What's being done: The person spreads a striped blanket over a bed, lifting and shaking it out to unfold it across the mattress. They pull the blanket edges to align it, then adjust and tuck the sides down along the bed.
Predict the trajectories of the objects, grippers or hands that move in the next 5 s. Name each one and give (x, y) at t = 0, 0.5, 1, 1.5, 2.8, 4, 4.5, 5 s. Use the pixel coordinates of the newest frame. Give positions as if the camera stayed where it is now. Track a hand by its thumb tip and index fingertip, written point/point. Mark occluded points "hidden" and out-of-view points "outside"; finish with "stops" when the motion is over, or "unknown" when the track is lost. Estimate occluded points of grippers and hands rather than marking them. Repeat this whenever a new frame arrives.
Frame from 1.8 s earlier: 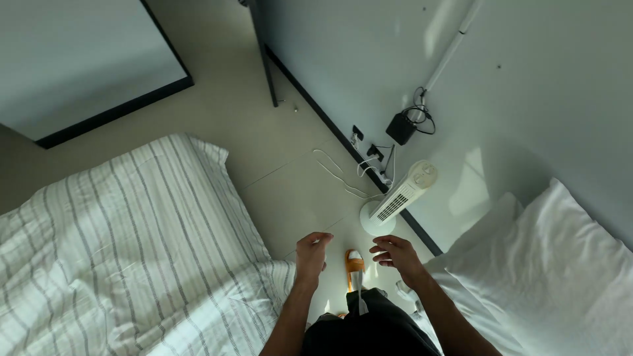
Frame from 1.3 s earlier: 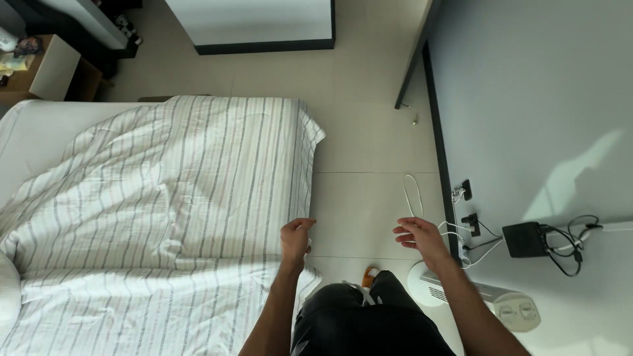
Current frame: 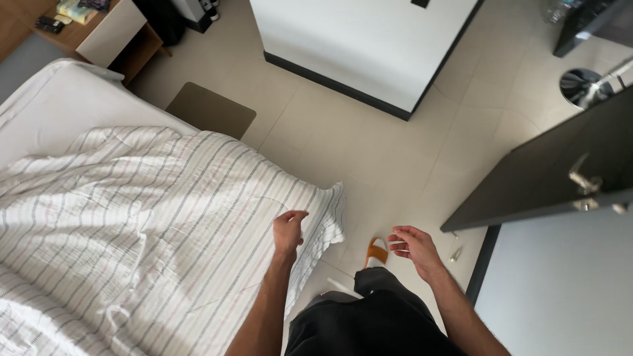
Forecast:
striped blanket: (133, 252) (133, 252) (133, 252) (133, 252) (264, 225) (202, 216) (181, 234) (193, 225)
left hand: (303, 214)/(308, 215) (328, 167)/(331, 170) (307, 127)/(311, 129) (289, 137)/(293, 139) (329, 185)/(334, 186) (323, 131)/(328, 124) (332, 137)/(322, 118) (320, 136)/(308, 139)
right hand: (399, 229)/(392, 229) (404, 124)/(399, 128) (358, 78)/(357, 86) (302, 73)/(305, 79) (308, 141)/(313, 143) (273, 135)/(283, 150) (282, 111)/(290, 120) (274, 94)/(283, 107)

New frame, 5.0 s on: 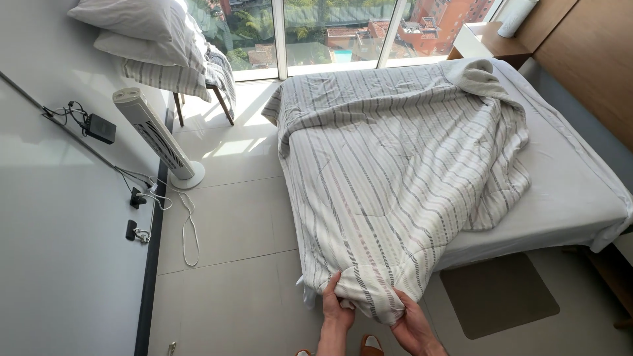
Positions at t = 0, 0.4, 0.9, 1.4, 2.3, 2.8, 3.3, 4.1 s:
striped blanket: (396, 168) (454, 164) (491, 166) (469, 171) (422, 197) (443, 187) (454, 175) (417, 169)
left hand: (331, 276)/(346, 276) (342, 301)/(336, 294) (337, 301)/(328, 301) (328, 322)/(331, 329) (317, 355)/outside (328, 355)/outside outside/(330, 354) (369, 354)/(372, 355)
right hand: (400, 291)/(385, 287) (411, 295)/(405, 296) (478, 257)/(466, 251) (470, 299)/(462, 306) (458, 323)/(461, 331) (468, 317)/(465, 324) (474, 318)/(470, 324) (457, 323)/(453, 327)

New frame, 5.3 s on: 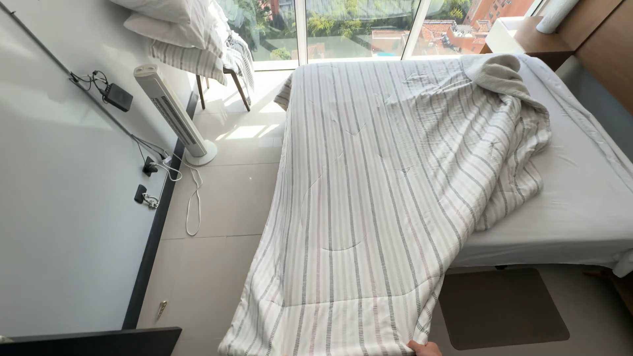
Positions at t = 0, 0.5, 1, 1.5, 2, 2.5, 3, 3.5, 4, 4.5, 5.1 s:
striped blanket: (386, 178) (392, 164) (362, 142) stops
right hand: (404, 324)/(403, 326) (407, 335)/(408, 339) outside (404, 347)/(398, 348) (403, 302)/(394, 301) (392, 259)/(383, 258) (414, 258)/(404, 258) (499, 248)/(487, 245) (525, 238)/(514, 237) (528, 198)/(516, 197) (516, 184)/(507, 186)

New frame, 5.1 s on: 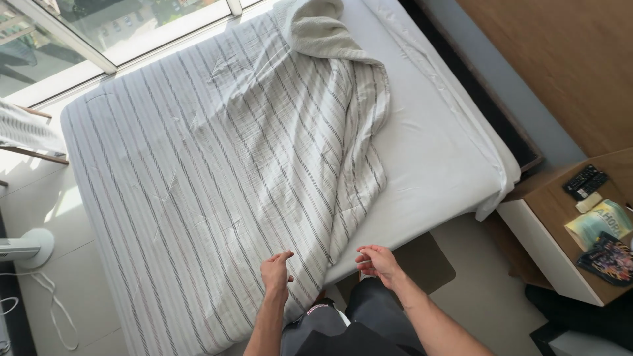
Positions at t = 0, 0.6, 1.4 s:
striped blanket: (223, 173) (266, 138) (267, 113)
left hand: (288, 251)/(292, 254) (333, 237)/(337, 242) (389, 189)/(364, 179)
right hand: (364, 248)/(357, 249) (367, 197)/(368, 200) (385, 169)/(385, 174)

